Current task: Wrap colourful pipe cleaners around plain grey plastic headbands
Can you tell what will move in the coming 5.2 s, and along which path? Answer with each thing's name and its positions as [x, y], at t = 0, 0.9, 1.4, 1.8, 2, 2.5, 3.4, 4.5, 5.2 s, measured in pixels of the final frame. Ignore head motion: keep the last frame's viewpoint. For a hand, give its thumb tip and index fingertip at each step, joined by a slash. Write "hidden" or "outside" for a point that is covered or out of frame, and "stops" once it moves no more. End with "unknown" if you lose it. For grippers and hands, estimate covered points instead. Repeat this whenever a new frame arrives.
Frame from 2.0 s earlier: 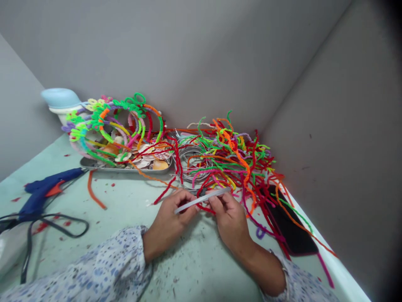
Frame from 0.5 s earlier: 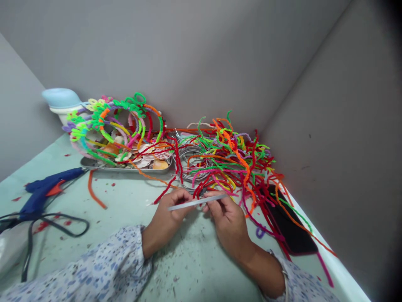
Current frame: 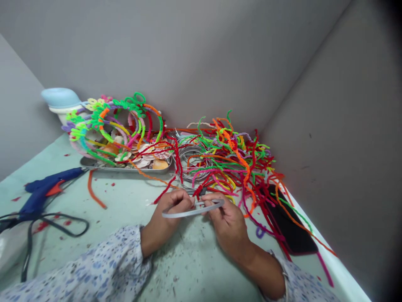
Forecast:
grey plastic headband: [193, 212] [201, 201] [199, 202] [198, 203] [198, 209] [198, 211] [199, 203] [201, 198] [199, 198]
red pipe cleaner: [197, 194] [198, 205] [198, 206] [198, 205] [196, 201] [196, 200] [204, 210] stops
left hand: [196, 198]/[192, 210] [198, 203]/[199, 202] [196, 201]/[200, 200] [198, 202]/[200, 202] [197, 202]/[199, 199] [198, 202]/[200, 204] [197, 201]/[197, 208] stops
right hand: [209, 202]/[202, 201] [212, 196]/[208, 196] [213, 197]/[208, 195] [213, 197]/[208, 196] [212, 198]/[207, 194] [212, 199]/[208, 196] [211, 199]/[206, 196] stops

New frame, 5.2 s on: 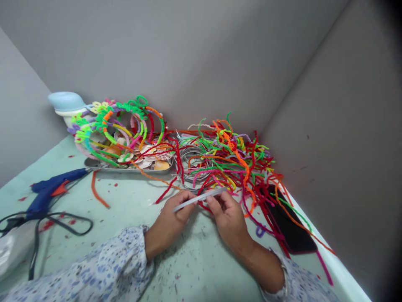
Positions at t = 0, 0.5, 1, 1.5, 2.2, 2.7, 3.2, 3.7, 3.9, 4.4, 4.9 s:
grey plastic headband: [200, 197] [203, 200] [204, 200] [196, 199] [194, 166] [198, 168] [207, 206] [197, 177] [196, 171] [196, 167] [195, 172]
red pipe cleaner: [204, 207] [204, 207] [205, 207] [204, 211] [203, 213] [206, 209] [205, 201] [200, 197] [199, 199] [198, 201] [197, 202]
left hand: [197, 199]/[200, 207] [198, 201]/[198, 206] [198, 204]/[200, 207] [197, 200]/[196, 202] [198, 202]/[195, 201] [199, 202]/[197, 201] [200, 204]/[198, 206] [197, 199]/[194, 199] stops
right hand: [209, 197]/[206, 197] [207, 197]/[202, 200] [207, 196]/[203, 198] [208, 205]/[200, 200] [202, 207]/[198, 202] [199, 208]/[199, 203] [200, 207]/[201, 211] [198, 205]/[204, 200] [200, 206]/[206, 202] [200, 208]/[200, 206] [200, 206]/[198, 203]

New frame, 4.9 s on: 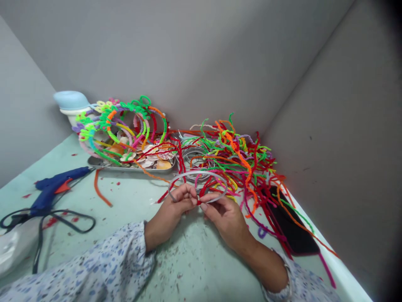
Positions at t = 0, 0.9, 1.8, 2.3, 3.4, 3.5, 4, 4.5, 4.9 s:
grey plastic headband: [198, 172] [200, 171] [202, 177] [205, 186] [210, 197] [210, 193] [204, 198] [201, 190] [195, 176]
red pipe cleaner: [199, 201] [200, 203] [202, 203] [202, 203] [208, 210] [207, 209] [205, 207] stops
left hand: [198, 202]/[196, 199] [199, 203]/[196, 200] [203, 202]/[198, 202] [203, 202]/[197, 202] [203, 205]/[200, 206] [203, 204]/[201, 205] [201, 200]/[201, 205] stops
right hand: [202, 205]/[201, 202] [205, 203]/[202, 205] [206, 202]/[201, 205] [207, 201]/[202, 208] [209, 200]/[209, 214] [208, 201]/[208, 213] [211, 197]/[213, 215] [214, 195]/[209, 197] [207, 202]/[205, 196]

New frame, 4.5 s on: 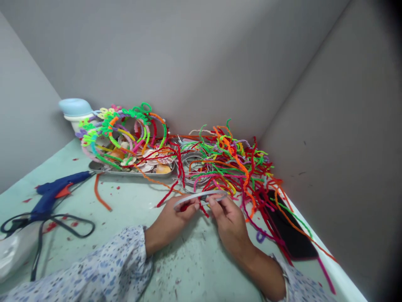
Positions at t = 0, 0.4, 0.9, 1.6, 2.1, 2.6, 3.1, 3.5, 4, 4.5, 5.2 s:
grey plastic headband: [200, 195] [193, 180] [194, 178] [199, 202] [203, 222] [198, 185] [198, 194] [200, 198] [202, 205] [204, 201] [205, 202]
red pipe cleaner: [203, 211] [202, 209] [202, 211] [201, 207] [202, 203] [200, 201] [200, 202] [200, 205] [200, 209] [200, 207] [202, 211]
right hand: [212, 199]/[207, 201] [205, 206]/[203, 200] [201, 209]/[200, 204] [199, 210]/[202, 210] [203, 208]/[206, 212] [201, 212]/[200, 211] [202, 210]/[198, 208] [204, 207]/[200, 206] [204, 206]/[200, 205] [203, 206]/[201, 204] [204, 205]/[202, 210]

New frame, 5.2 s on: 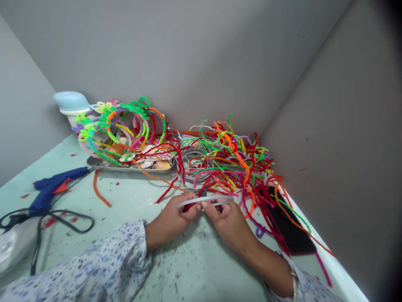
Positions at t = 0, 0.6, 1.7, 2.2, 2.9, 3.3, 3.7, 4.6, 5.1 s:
grey plastic headband: [205, 198] [209, 207] [195, 173] [197, 189] [200, 185] [200, 185] [203, 200] [217, 253] [198, 177]
left hand: [202, 206]/[202, 210] [200, 210]/[201, 214] [199, 201]/[198, 206] [200, 204]/[198, 209] [199, 204]/[196, 210] [200, 204]/[196, 209] [200, 203]/[197, 209] [198, 206]/[202, 210] [196, 199]/[194, 205]
right hand: [205, 201]/[202, 206] [207, 203]/[210, 214] [206, 204]/[201, 201] [203, 207]/[205, 207] [202, 206]/[206, 200] [202, 207]/[201, 203] [204, 204]/[203, 202] [204, 199]/[203, 205] [204, 203]/[202, 197]

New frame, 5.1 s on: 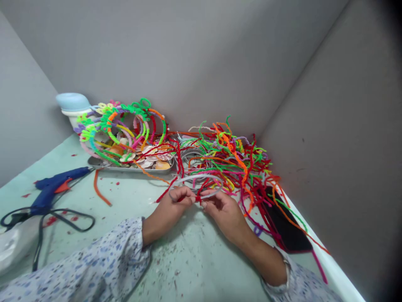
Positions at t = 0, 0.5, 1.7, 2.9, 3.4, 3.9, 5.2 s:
grey plastic headband: [197, 176] [196, 168] [208, 154] [211, 156] [209, 156] [198, 153] [176, 172]
red pipe cleaner: [199, 199] [198, 203] [208, 192] [207, 191] [210, 193] [208, 198] [203, 199]
left hand: [195, 197]/[193, 204] [195, 204]/[194, 208] [200, 200]/[198, 195] [202, 200]/[195, 202] [205, 201]/[197, 209] [204, 201]/[204, 197] [205, 202]/[204, 201]
right hand: [203, 202]/[201, 196] [201, 207]/[199, 203] [222, 179]/[219, 182] [224, 175]/[219, 182] [226, 175]/[217, 184] [215, 183]/[210, 193] [219, 148]/[216, 141]

